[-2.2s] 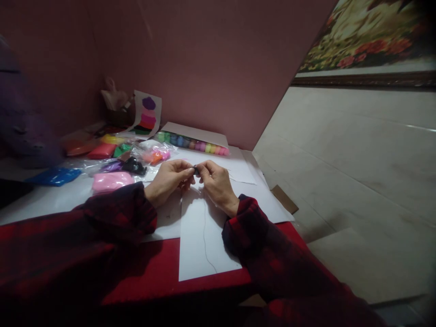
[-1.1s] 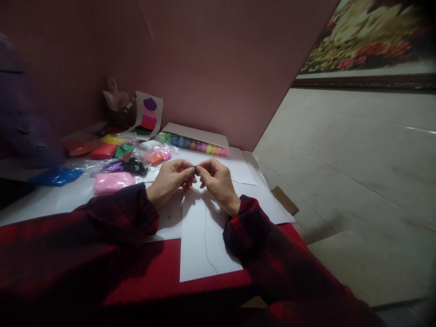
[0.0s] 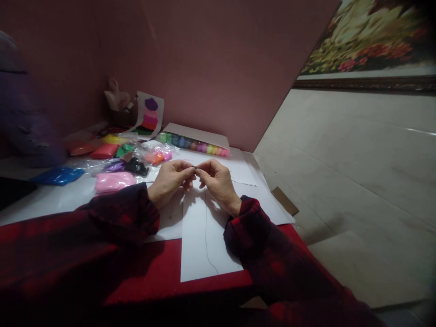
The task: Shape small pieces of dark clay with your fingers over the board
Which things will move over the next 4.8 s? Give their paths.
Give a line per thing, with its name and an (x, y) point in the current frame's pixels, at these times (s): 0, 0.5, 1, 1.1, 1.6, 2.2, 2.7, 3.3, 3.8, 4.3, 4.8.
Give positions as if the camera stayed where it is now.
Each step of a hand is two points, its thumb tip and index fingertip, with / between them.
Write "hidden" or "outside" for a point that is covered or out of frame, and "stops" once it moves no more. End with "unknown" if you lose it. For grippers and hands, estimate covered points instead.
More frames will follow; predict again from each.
right hand: (193, 169)/(198, 171) (199, 163)/(202, 168) (194, 171)/(198, 171) (193, 172)/(197, 170) (194, 169)/(198, 171) (201, 166)/(205, 167) (198, 165)/(200, 169) (198, 168)/(200, 169) (201, 164)/(202, 167) (192, 168)/(197, 172) (203, 166)/(205, 168)

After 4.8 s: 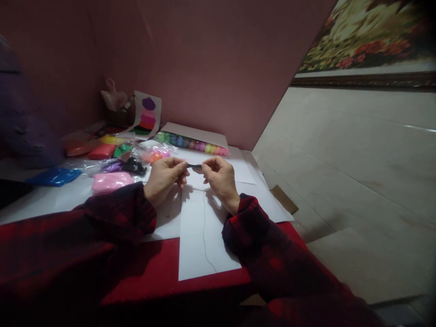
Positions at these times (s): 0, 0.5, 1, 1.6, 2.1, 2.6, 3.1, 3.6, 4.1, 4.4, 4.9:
left hand: (194, 163)/(187, 167) (202, 169)/(194, 174) (201, 169)/(192, 175) (203, 171)/(197, 173) (202, 173)/(198, 175) (203, 171)/(194, 175) (197, 171)/(195, 171) (197, 173)/(195, 170) (200, 172)/(194, 173) (195, 171)/(193, 166) (198, 171)/(191, 171)
right hand: (201, 165)/(203, 167) (195, 166)/(194, 169) (196, 166)/(198, 170) (195, 167)/(196, 170) (191, 164)/(199, 170) (195, 166)/(197, 171) (196, 163)/(198, 170) (198, 163)/(198, 171) (201, 161)/(201, 169) (201, 161)/(200, 169) (194, 168)/(197, 170)

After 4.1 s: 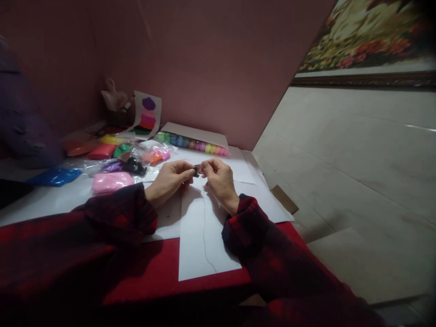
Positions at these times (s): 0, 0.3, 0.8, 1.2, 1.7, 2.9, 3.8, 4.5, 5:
left hand: (200, 172)/(194, 173) (195, 171)/(194, 166) (198, 172)/(192, 171) (193, 167)/(188, 164) (201, 169)/(194, 169) (197, 168)/(194, 166) (199, 167)/(195, 171) (200, 167)/(194, 175) (200, 170)/(195, 174)
right hand: (202, 161)/(201, 169) (201, 161)/(201, 170) (194, 168)/(197, 170) (199, 166)/(201, 169) (196, 167)/(195, 169) stops

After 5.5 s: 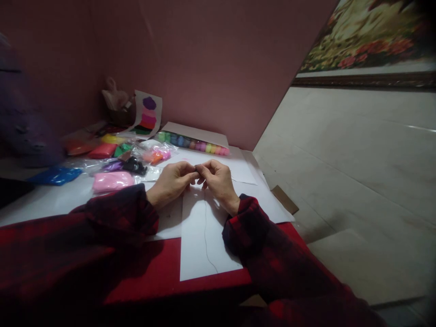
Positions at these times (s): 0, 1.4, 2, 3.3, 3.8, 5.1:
left hand: (202, 174)/(197, 178) (199, 170)/(193, 168) (200, 173)/(194, 171) (202, 169)/(194, 174) (204, 168)/(192, 176) (204, 169)/(197, 170)
right hand: (193, 164)/(198, 172) (194, 171)/(194, 170) (196, 168)/(199, 172) (188, 170)/(196, 169) (193, 173)/(194, 174) (196, 166)/(199, 170)

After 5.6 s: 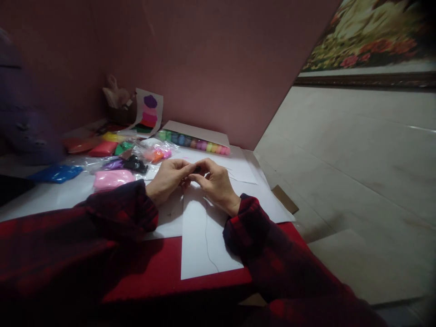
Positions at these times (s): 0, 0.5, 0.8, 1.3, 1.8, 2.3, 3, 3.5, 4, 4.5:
right hand: (190, 173)/(193, 170) (193, 170)/(195, 174) stops

